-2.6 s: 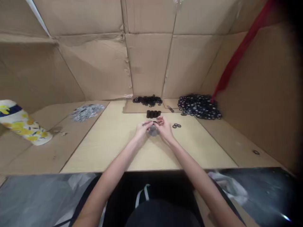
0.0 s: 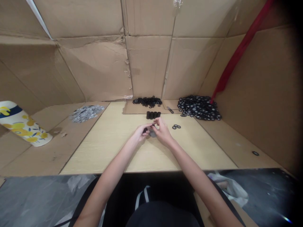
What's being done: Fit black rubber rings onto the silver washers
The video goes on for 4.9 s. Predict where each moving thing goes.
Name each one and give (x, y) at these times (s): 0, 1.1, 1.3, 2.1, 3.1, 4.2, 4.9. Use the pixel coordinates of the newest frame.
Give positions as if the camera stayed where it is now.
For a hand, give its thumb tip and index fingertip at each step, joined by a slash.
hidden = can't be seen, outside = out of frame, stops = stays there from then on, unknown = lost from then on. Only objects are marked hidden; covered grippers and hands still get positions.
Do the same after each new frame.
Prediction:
left hand: (152, 124)/(154, 123) (148, 125)/(147, 124) (148, 126)/(146, 124) (150, 126)/(150, 124) (157, 130)/(156, 125) (154, 126)/(152, 121) (155, 123)/(153, 120)
right hand: (153, 126)/(152, 121) (158, 133)/(157, 132) (160, 133)/(157, 130) (153, 127)/(154, 126) (155, 126)/(157, 121) (154, 127)/(158, 121) (155, 123)/(158, 119)

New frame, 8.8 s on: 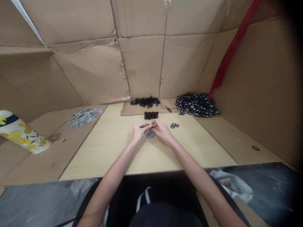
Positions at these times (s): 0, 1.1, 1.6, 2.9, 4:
black rubber ring with silver washer: (152, 125) (170, 121) (172, 126) stops
left hand: (152, 126)/(151, 125) (145, 124)/(148, 121) (140, 122)/(141, 117) (147, 128)/(148, 125) (151, 129)/(151, 126)
right hand: (153, 129)/(151, 126) (170, 120)/(169, 119) (156, 134)/(153, 130) (154, 127)/(154, 127) (152, 128)/(152, 126)

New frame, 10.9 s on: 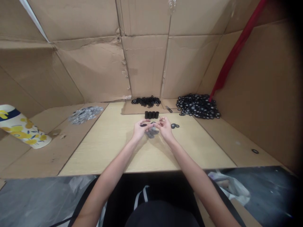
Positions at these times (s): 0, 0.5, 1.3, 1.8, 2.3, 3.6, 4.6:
black rubber ring with silver washer: (153, 124) (154, 125) (154, 125) (154, 126) (153, 124) (174, 123) (174, 123)
left hand: (153, 125)/(150, 121) (153, 125)/(151, 123) (154, 125)/(152, 123) (153, 125)/(152, 124) (151, 123)/(150, 122) (145, 122)/(143, 119) (150, 123)/(149, 120)
right hand: (153, 122)/(160, 120) (154, 126)/(157, 122) (153, 124)/(157, 119) (154, 126)/(158, 122) (152, 125)/(158, 120) (155, 130)/(151, 127) (148, 128)/(149, 126)

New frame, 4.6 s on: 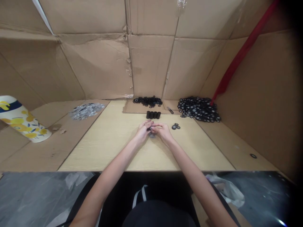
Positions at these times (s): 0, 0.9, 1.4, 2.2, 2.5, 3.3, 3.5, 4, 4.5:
black rubber ring: hidden hidden hidden (174, 116) (167, 117) (166, 118) (167, 118) (156, 126) (159, 126)
left hand: (152, 123)/(152, 120) (153, 123)/(154, 125) (153, 125)/(152, 126) (153, 124)/(152, 125) (153, 124)/(152, 125) (153, 125)/(153, 125) (152, 124)/(152, 126) (150, 121)/(148, 124) (149, 121)/(146, 125)
right hand: (151, 127)/(151, 126) (154, 126)/(154, 125) (162, 119)/(161, 120) (172, 117)/(173, 114) (168, 117)/(168, 114) (167, 117)/(167, 115) (167, 117)/(167, 116) (156, 127)/(153, 124) (160, 127)/(156, 125)

